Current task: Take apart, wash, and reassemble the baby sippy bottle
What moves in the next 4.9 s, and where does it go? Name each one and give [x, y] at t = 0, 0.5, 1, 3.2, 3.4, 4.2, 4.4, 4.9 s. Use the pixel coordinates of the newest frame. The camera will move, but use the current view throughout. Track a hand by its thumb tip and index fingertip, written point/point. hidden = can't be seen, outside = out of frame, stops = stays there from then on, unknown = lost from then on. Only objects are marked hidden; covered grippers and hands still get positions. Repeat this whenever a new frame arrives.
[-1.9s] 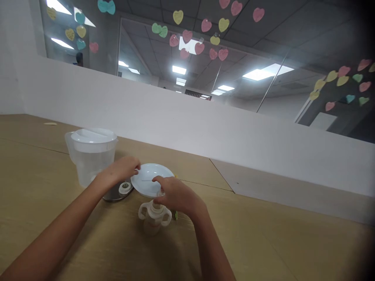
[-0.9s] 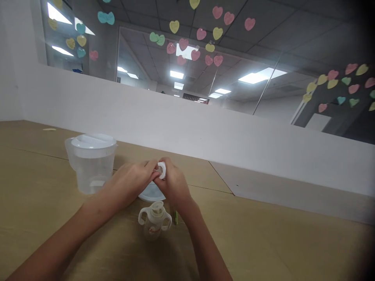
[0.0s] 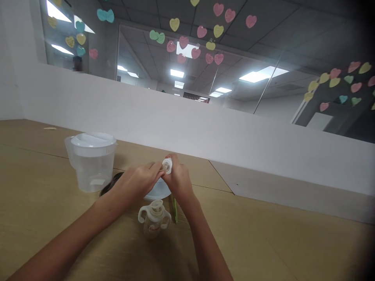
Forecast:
white screw collar ring: [168, 165] [162, 185] [156, 207] [152, 206] [153, 205] [153, 208] stops
clear silicone nipple: [166, 166] [167, 181] [158, 196] [155, 196] [155, 195] hidden hidden hidden
clear dome bottle cap: hidden hidden [124, 177] [128, 178] [129, 178] [155, 190] [155, 193] [154, 195]
left hand: [160, 172]/[157, 172] [156, 187]/[165, 165] [149, 223]/[156, 210] [124, 179]/[130, 173] [128, 181]/[131, 180] [153, 199]/[156, 192] [150, 201]/[154, 196] [150, 204]/[154, 192]
right hand: [160, 168]/[164, 161] [154, 186]/[159, 185] [159, 202]/[155, 202] [158, 193]/[155, 191] [157, 192]/[156, 191] [160, 203]/[153, 180] [158, 204]/[153, 188] [158, 206]/[157, 199]

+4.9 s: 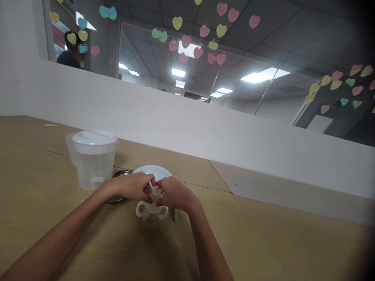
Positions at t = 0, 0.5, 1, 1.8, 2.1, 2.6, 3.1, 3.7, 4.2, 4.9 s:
white screw collar ring: [153, 206] [153, 206] [153, 206] [153, 206] [153, 208] [154, 208] [157, 197] [166, 168] [174, 164] [160, 165]
clear silicone nipple: hidden hidden hidden [156, 197] [156, 195] [158, 193] [160, 190] [171, 167] [178, 164] [168, 164]
clear dome bottle cap: [155, 193] [155, 195] [157, 194] [162, 187] hidden hidden hidden [152, 184] hidden hidden
left hand: [151, 202]/[155, 190] [145, 218]/[157, 202] [144, 220]/[159, 203] [144, 221]/[156, 203] [143, 220]/[159, 202] [144, 220]/[156, 207] [142, 221]/[156, 205] [160, 172]/[162, 177] unknown
right hand: [158, 204]/[158, 197] [153, 207]/[155, 189] [154, 205]/[153, 190] [161, 177]/[163, 182] [146, 198]/[155, 195] [150, 198]/[151, 197] [168, 188]/[158, 192] [180, 167]/[175, 166] [182, 162]/[179, 160] [166, 165]/[164, 161]

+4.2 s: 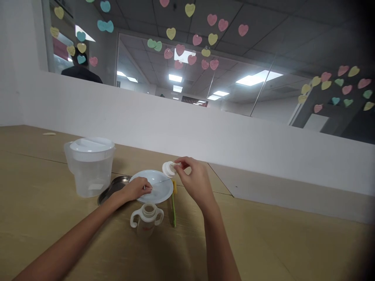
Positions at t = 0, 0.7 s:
white screw collar ring: [169, 169] [155, 170]
clear silicone nipple: [174, 168] [165, 169]
right hand: [178, 166]/[174, 164] [162, 170]/[160, 165]

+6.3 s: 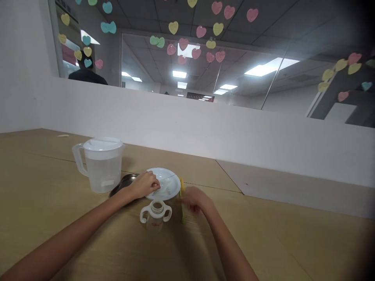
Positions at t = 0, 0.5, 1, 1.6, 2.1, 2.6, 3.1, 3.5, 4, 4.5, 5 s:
weighted straw with white disc: hidden hidden [165, 185] [162, 169] [161, 162] [137, 173] [127, 191] [123, 189] stops
clear dome bottle cap: hidden hidden hidden hidden hidden hidden hidden [161, 186] [157, 160] [162, 174] [132, 179]
yellow sponge brush with green handle: [182, 199] [187, 196] [187, 170] [177, 187] [177, 186] [178, 186] [176, 187] [176, 189] [176, 188] [172, 192] [174, 188]
left hand: [160, 185]/[158, 189] [164, 192]/[163, 191] [161, 186]/[162, 186] [162, 170]/[162, 171] [164, 165]/[161, 165] [136, 171]/[137, 170] [135, 177]/[135, 177] [163, 186]/[162, 178] [159, 161]/[155, 155] [166, 181]/[166, 170] [131, 179]/[134, 171]
right hand: [180, 199]/[185, 204] [186, 203]/[187, 206] [192, 187]/[188, 193] [183, 207]/[178, 213] [186, 207]/[180, 212] [185, 205]/[180, 212] [184, 206]/[179, 211] [184, 206]/[179, 213] [186, 206]/[181, 213] [182, 211]/[177, 216] [184, 206]/[179, 212]

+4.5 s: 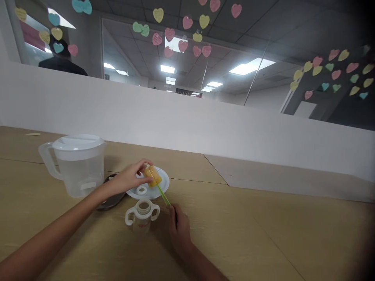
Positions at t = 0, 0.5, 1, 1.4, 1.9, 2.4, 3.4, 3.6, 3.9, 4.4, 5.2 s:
white screw collar ring: [141, 190] [141, 190] [141, 190] [141, 190] [141, 190] [141, 190] [141, 190] [141, 191] [150, 169] [145, 173] [115, 192]
clear silicone nipple: hidden hidden hidden hidden [152, 181] [151, 173] hidden hidden hidden hidden [109, 180]
clear dome bottle cap: [148, 172] [116, 178] [117, 180] stops
yellow sponge brush with green handle: [160, 189] [162, 185] [163, 185] [170, 183] [170, 183] [170, 183] [167, 183] [166, 184] [168, 183] [158, 190] [168, 182]
left hand: [152, 178]/[153, 167] [115, 179]/[119, 170] [125, 175]/[136, 162] [157, 181]/[156, 178] [150, 184]/[154, 183] [155, 178]/[155, 173] [128, 185]/[132, 184] [145, 191]/[143, 191] [150, 172]/[149, 173] [148, 167]/[150, 173] [116, 196]/[118, 181]
right hand: [171, 207]/[166, 213] [173, 202]/[168, 209] [173, 202]/[168, 209] [179, 199]/[174, 205] [178, 199]/[173, 204] [177, 199]/[171, 206] [176, 201]/[170, 207] [175, 201]/[170, 208] [175, 201]/[170, 207] [167, 210]/[164, 213] [178, 199]/[172, 205]

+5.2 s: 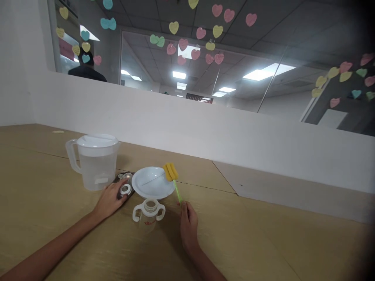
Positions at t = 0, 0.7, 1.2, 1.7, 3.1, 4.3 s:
clear baby bottle with white handles: [148, 215] [148, 215] [150, 216] [150, 215] [142, 196] [143, 184]
yellow sponge brush with green handle: [175, 184] [183, 183] [180, 196] [182, 193] [154, 212] [188, 191]
left hand: [126, 193]/[128, 179] [131, 195]/[133, 182] [149, 220]/[152, 200] [148, 217]/[150, 198] [138, 203]/[151, 195] [147, 181]/[146, 169]
right hand: [184, 202]/[178, 207] [188, 200]/[182, 204] [185, 207]/[183, 209] [188, 202]/[183, 205] [163, 224]/[164, 230] [196, 196]/[191, 202]

